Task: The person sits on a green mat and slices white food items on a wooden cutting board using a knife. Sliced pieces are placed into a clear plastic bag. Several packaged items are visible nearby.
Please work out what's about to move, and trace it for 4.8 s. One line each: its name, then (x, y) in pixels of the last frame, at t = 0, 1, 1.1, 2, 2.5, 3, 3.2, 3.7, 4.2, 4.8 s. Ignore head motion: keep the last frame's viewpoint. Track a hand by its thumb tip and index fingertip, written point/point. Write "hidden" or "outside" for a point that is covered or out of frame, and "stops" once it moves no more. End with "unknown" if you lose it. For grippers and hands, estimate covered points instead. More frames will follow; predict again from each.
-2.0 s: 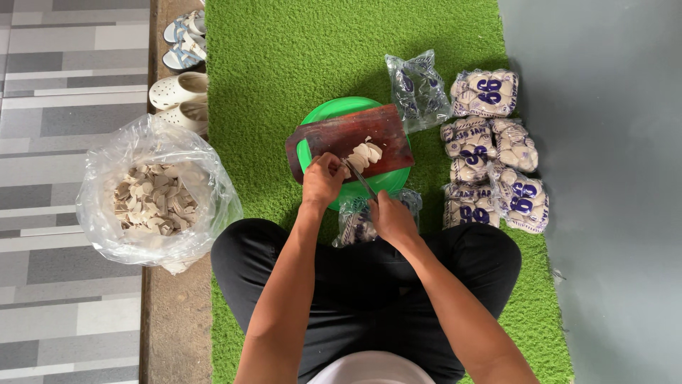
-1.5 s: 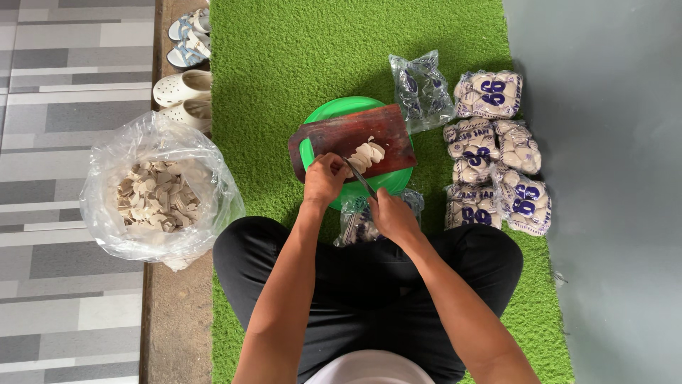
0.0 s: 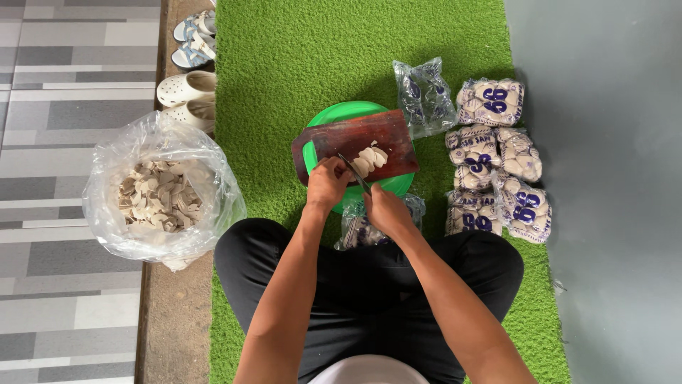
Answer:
right hand: (365, 195)/(375, 198) (362, 194)/(372, 197) (360, 191)/(369, 193) (369, 203)/(378, 207) (367, 200)/(377, 203) (358, 194)/(367, 195) (369, 200)/(381, 202) (366, 198)/(377, 200) (357, 188)/(366, 182) (370, 204)/(381, 207)

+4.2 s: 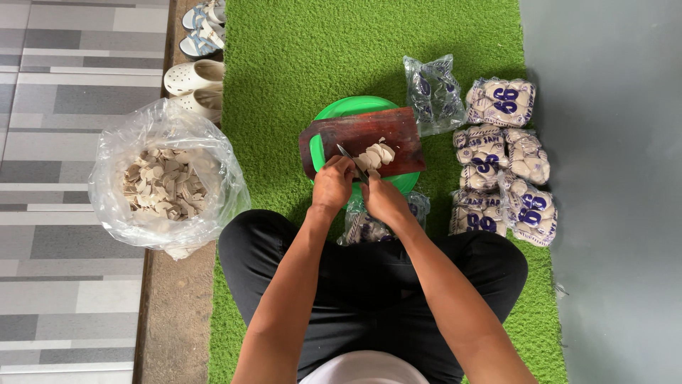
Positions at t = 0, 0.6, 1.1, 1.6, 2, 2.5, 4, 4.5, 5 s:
small kitchen knife: (356, 165) (371, 181) (366, 177) (359, 168) (363, 174) (356, 168) stops
right hand: (362, 185)/(371, 179) (375, 201)/(385, 205) (371, 195)/(381, 199) (364, 190)/(373, 183) (368, 191)/(379, 194) (362, 186)/(370, 185) (361, 190)/(371, 190) (365, 191)/(373, 175) (362, 190)/(372, 191)

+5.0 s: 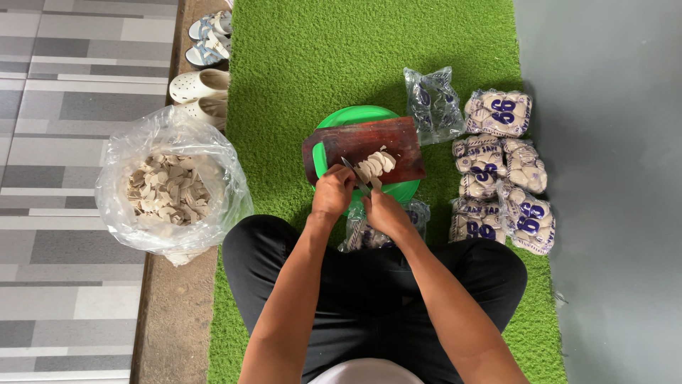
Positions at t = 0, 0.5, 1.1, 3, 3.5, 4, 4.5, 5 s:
small kitchen knife: (360, 179) (367, 167) (407, 168) (427, 169) (425, 164) (423, 169) (395, 178) (376, 187)
left hand: (351, 183)/(351, 179) (354, 183)/(354, 178) (391, 190)/(381, 151) (403, 230)/(404, 228) (398, 243)/(396, 240) (395, 248)/(406, 241) (372, 177)/(372, 165) (357, 181)/(350, 168)
right hand: (363, 199)/(373, 201) (371, 185)/(380, 186) (405, 189)/(407, 195) (419, 187)/(424, 194) (417, 184)/(422, 193) (417, 187)/(422, 195) (396, 195)/(402, 199) (384, 206)/(383, 194)

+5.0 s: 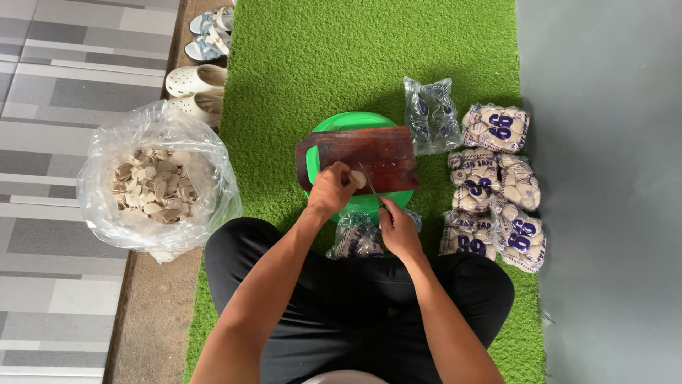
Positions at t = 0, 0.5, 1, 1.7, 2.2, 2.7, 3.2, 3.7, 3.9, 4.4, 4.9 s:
small kitchen knife: (373, 190) (369, 193) (372, 193) (374, 197) (364, 176) (376, 197) (373, 190) (376, 197) (377, 192) (380, 201) (381, 201)
left hand: (354, 183)/(348, 169) (358, 179)/(354, 167) (360, 179)/(355, 168) (363, 181)/(357, 171) (363, 183)/(357, 173) stops
right hand: (380, 211)/(379, 198) (375, 220)/(377, 204) (377, 210)/(378, 197) (381, 215)/(382, 203) (371, 195)/(371, 183) (386, 218)/(385, 206) (382, 211)/(381, 200) (385, 215)/(384, 205) (384, 208)/(383, 197) (388, 221)/(387, 209) (391, 224)/(390, 213)

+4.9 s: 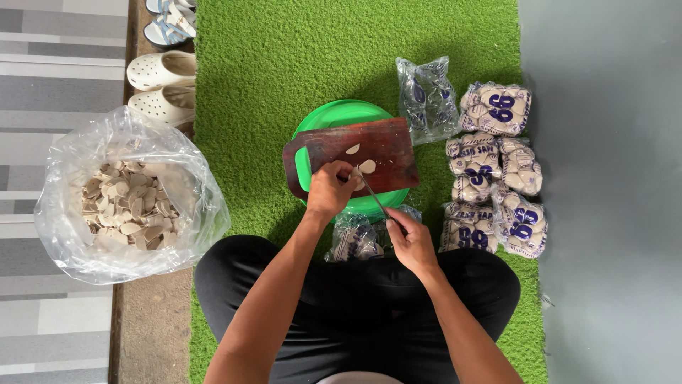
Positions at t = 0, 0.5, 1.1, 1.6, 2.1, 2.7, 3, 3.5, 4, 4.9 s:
small kitchen knife: (375, 197) (372, 194) (360, 175) (369, 193) (362, 182) (359, 178) (372, 171) (372, 185) (368, 198) (358, 187)
left hand: (358, 181)/(351, 172) (358, 181)/(351, 172) (357, 181)/(350, 172) (356, 180)/(349, 171) (355, 179)/(348, 172) (355, 179)/(347, 172) (358, 172)/(345, 166) (356, 188)/(351, 160) (347, 170)/(342, 170) (349, 174)/(343, 170)
right hand: (387, 223)/(385, 209) (381, 217)/(378, 204) (371, 193)/(370, 180) (381, 216)/(378, 202) (371, 199)/(368, 187) (375, 194)/(371, 187) (382, 195)/(380, 183) (379, 210)/(375, 196) (379, 221)/(376, 207) (363, 212)/(364, 197)

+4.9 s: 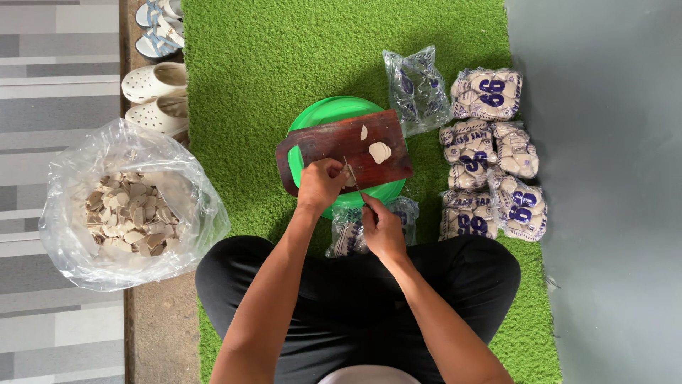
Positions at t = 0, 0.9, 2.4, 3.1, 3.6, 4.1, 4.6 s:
small kitchen knife: (356, 185) (357, 182) (354, 172) (350, 171) (362, 189) (355, 179) (362, 196)
right hand: (362, 209)/(362, 193) (365, 207)/(363, 193) (364, 196)/(362, 184) (359, 193)/(358, 183) (372, 213)/(369, 202) (364, 200)/(362, 190) (373, 216)/(371, 209)

